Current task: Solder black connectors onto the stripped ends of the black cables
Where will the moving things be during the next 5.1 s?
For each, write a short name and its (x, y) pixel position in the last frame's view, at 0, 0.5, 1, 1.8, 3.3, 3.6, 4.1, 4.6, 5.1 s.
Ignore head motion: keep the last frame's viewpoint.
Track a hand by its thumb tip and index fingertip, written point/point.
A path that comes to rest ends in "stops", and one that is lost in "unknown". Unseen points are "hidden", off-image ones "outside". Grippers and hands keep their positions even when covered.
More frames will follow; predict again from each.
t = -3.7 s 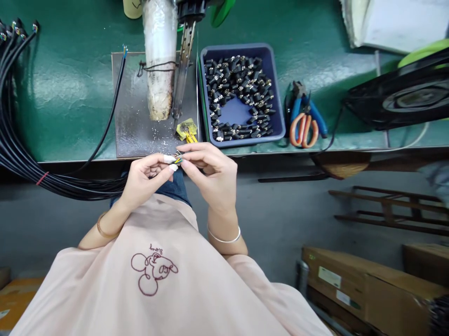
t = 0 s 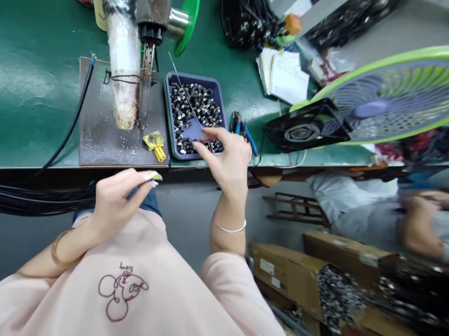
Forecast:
black cable with stripped end: (137, 189) (127, 171) (127, 168) (132, 175) (133, 179) (132, 177) (128, 171) (131, 167) (132, 157)
black connector: hidden hidden hidden hidden (165, 163) (159, 164) (160, 165) (151, 159) (150, 151)
solder wire: (185, 93) (195, 94) (182, 117) (152, 137) (142, 142) (145, 139) (149, 136) (156, 126) (158, 119)
left hand: (152, 182)/(156, 181) (139, 174)/(138, 184) (144, 170)/(136, 167) (148, 173)/(146, 177) (149, 176)/(145, 184) (147, 172)/(145, 175) (146, 172)/(140, 177) (145, 168)/(143, 172) (143, 157)/(140, 164)
right hand: (197, 140)/(202, 132) (205, 136)/(205, 137) (196, 133)/(200, 139) (151, 169)/(150, 170) (163, 169)/(163, 170) (160, 168)/(162, 170) (162, 173)/(161, 172) (153, 165)/(155, 167) (153, 159)/(153, 165)

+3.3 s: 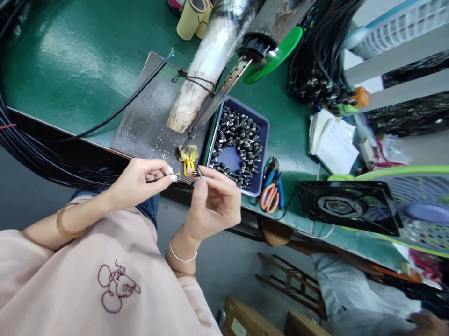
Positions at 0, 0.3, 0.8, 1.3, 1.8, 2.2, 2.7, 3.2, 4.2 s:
black cable with stripped end: (156, 176) (155, 174) (156, 166) (160, 163) (165, 155) (165, 150) (165, 152) (162, 159) (157, 159)
black connector: (199, 174) (190, 172) (192, 174) (182, 164) (187, 156) (189, 150) (189, 150) (187, 156) (182, 159)
solder wire: (213, 140) (212, 139) (226, 137) (225, 131) (232, 124) (231, 116) (231, 115) (228, 118) (219, 122)
left hand: (174, 180)/(165, 187) (173, 176)/(169, 178) (174, 175)/(165, 177) (174, 171)/(170, 174) (176, 159)/(170, 164) (175, 153)/(170, 159) (175, 154)/(169, 160) (177, 164)/(171, 165) (172, 164)/(163, 170)
right hand: (194, 179)/(194, 181) (190, 177)/(190, 180) (191, 183)/(192, 181) (183, 171)/(183, 174) (185, 165)/(184, 170) (185, 160)/(185, 166) (185, 160)/(184, 167) (186, 164)/(185, 167) (181, 164)/(180, 169)

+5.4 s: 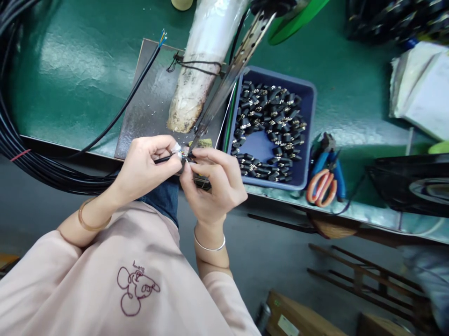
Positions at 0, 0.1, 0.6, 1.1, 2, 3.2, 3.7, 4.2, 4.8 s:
black cable with stripped end: (163, 160) (164, 161) (165, 172) (160, 170) (158, 172) (163, 157) (167, 154) (166, 153) (164, 158)
black connector: (190, 158) (191, 159) (194, 163) (192, 168) (186, 175) (189, 157) (193, 153) (192, 153) (189, 158)
solder wire: (224, 119) (225, 120) (221, 125) (217, 127) (215, 133) (226, 127) (223, 120) (221, 121) (223, 124)
left hand: (177, 159)/(171, 168) (178, 160)/(170, 170) (183, 171)/(176, 177) (181, 174)/(172, 181) (176, 175)/(172, 178) (182, 159)/(173, 160) (185, 155)/(172, 158) (187, 154)/(173, 159) (180, 159)/(168, 161)
right hand: (189, 163)/(186, 172) (189, 164)/(186, 173) (196, 167)/(199, 173) (193, 169)/(203, 179) (186, 179)/(190, 188) (188, 169)/(189, 175) (191, 162)/(191, 168) (188, 163)/(188, 169) (187, 169)/(187, 175)

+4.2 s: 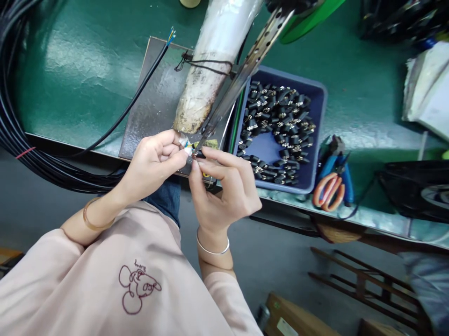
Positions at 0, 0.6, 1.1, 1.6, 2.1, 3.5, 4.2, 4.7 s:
black cable with stripped end: (171, 153) (169, 158) (169, 166) (170, 162) (172, 152) (162, 171) (165, 164) (170, 160)
black connector: (199, 154) (194, 158) (196, 167) (196, 163) (200, 151) (197, 167) (191, 162) (199, 152)
solder wire: (229, 121) (231, 125) (228, 128) (227, 129) (229, 119) (219, 132) (223, 135) (234, 121)
left hand: (193, 155)/(179, 160) (186, 160)/(173, 161) (186, 168)/(177, 171) (188, 165)/(176, 167) (190, 155)/(179, 159) (182, 173)/(173, 186) (180, 167)/(174, 170) (184, 156)/(183, 162)
right hand: (194, 164)/(194, 170) (192, 170)/(193, 176) (194, 169)/(191, 169) (197, 164)/(192, 167) (202, 154)/(194, 154) (194, 169)/(188, 167) (228, 175)/(237, 169) (198, 164)/(199, 171)

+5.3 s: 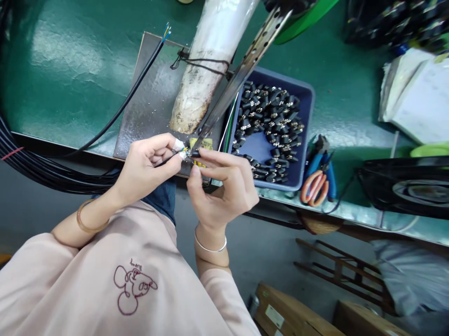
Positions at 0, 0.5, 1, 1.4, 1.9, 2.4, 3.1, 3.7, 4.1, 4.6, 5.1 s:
black cable with stripped end: (166, 160) (166, 171) (161, 175) (159, 173) (162, 166) (164, 162) (169, 156) (166, 175) (157, 174) (156, 172) (161, 165)
black connector: (195, 153) (197, 167) (196, 178) (187, 176) (189, 166) (192, 156) (195, 153) (196, 171) (196, 171) (191, 169) (194, 160)
solder wire: (228, 121) (241, 115) (232, 127) (234, 132) (225, 135) (230, 121) (232, 119) (240, 116) (226, 134) (232, 135) (232, 123)
left hand: (183, 159)/(176, 161) (184, 170)/(180, 174) (181, 180)/(172, 192) (179, 175)/(175, 181) (180, 171)/(173, 174) (185, 165)/(171, 166) (185, 160)/(176, 163) (181, 176)/(174, 185) (189, 178)/(179, 176) (184, 175)/(172, 177) (185, 166)/(173, 170)
right hand: (193, 167)/(193, 176) (207, 170)/(208, 164) (190, 184)/(191, 174) (185, 183)/(181, 168) (221, 183)/(235, 178) (192, 169)/(193, 177) (193, 167)/(194, 175) (207, 170)/(199, 171) (192, 173)/(189, 169) (234, 182)/(250, 172) (193, 171)/(196, 180)

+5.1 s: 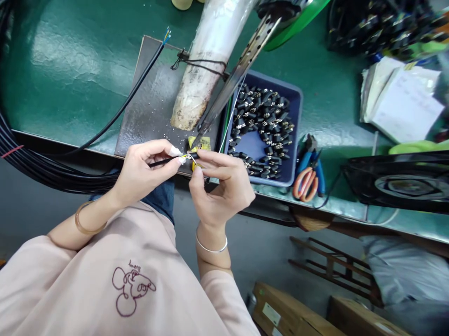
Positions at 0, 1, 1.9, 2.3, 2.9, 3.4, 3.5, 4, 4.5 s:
black connector: (194, 156) (192, 153) (192, 158) (197, 148) (199, 148) (199, 147) (199, 147) (196, 158) (194, 156)
solder wire: (229, 119) (226, 120) (225, 120) (231, 110) (233, 109) (233, 110) (234, 109) (227, 121) (222, 121)
left hand: (186, 162)/(174, 166) (185, 162)/(177, 162) (186, 169)/(183, 168) (181, 159)/(185, 155) (185, 155)/(184, 153) (186, 155)/(185, 153) (186, 155)/(184, 153) (186, 166)/(182, 162) (187, 161)/(182, 165)

